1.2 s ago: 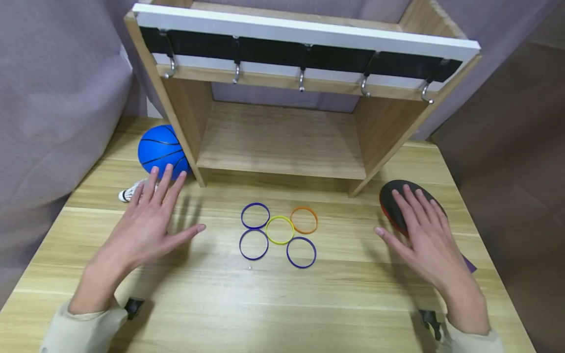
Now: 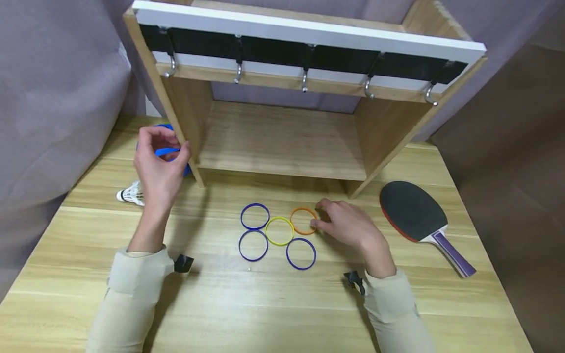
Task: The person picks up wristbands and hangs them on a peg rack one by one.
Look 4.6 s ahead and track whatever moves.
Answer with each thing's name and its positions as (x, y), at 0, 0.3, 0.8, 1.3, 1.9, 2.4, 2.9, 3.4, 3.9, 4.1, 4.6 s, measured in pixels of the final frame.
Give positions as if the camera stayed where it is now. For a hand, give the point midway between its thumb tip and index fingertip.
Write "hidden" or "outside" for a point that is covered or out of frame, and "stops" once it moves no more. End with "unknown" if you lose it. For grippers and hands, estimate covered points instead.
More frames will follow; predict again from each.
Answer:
orange wristband: (304, 221) (304, 221) (306, 221) (305, 222) (233, 173) (170, 85) (178, 94) stops
right hand: (323, 215) (324, 216) (325, 214) (322, 214) (265, 167) (218, 97) (219, 101) (242, 120) (310, 224) (316, 239) (318, 238)

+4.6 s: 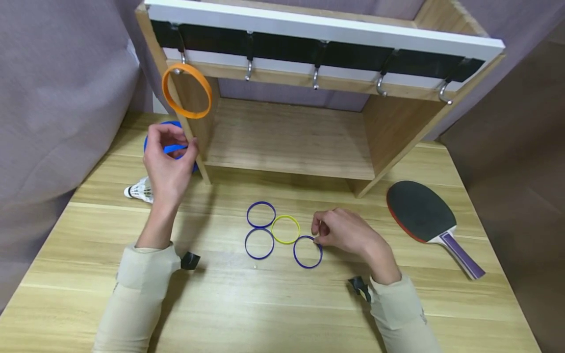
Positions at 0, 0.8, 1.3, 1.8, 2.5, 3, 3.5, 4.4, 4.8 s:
blue wristband: (307, 252) (311, 249) (315, 250) (285, 226) (251, 93) stops
yellow wristband: (285, 229) (285, 229) (285, 229) (285, 229) (285, 229) (285, 229) (285, 229) (291, 228) (281, 200)
right hand: (325, 238) (327, 236) (330, 238) (301, 214) (294, 105) (295, 116) (304, 214) (310, 219) (310, 186)

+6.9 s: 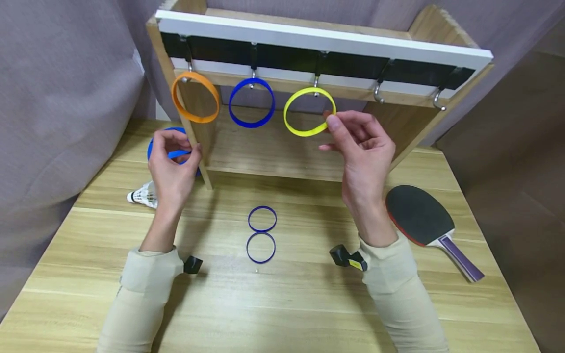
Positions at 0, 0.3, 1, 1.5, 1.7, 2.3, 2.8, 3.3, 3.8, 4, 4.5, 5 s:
blue wristband: (262, 219) (262, 219) (262, 219) (262, 219) (265, 218) (273, 218) (274, 217) (369, 127) (369, 116) stops
right hand: (344, 120) (343, 122) (297, 186) (284, 213) (288, 213) (292, 209) (288, 209) (399, 140) (404, 129) (395, 135) (290, 224) (283, 237)

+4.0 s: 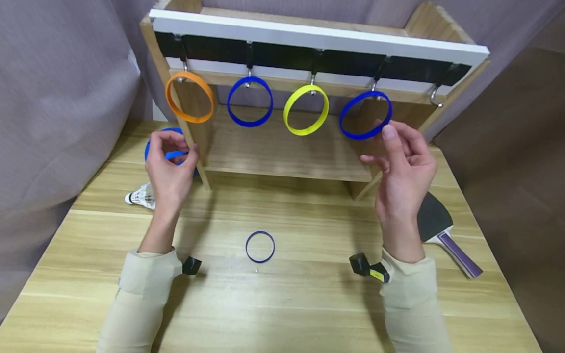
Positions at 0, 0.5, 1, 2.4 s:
right hand: (393, 133) (289, 223) (281, 236) unknown

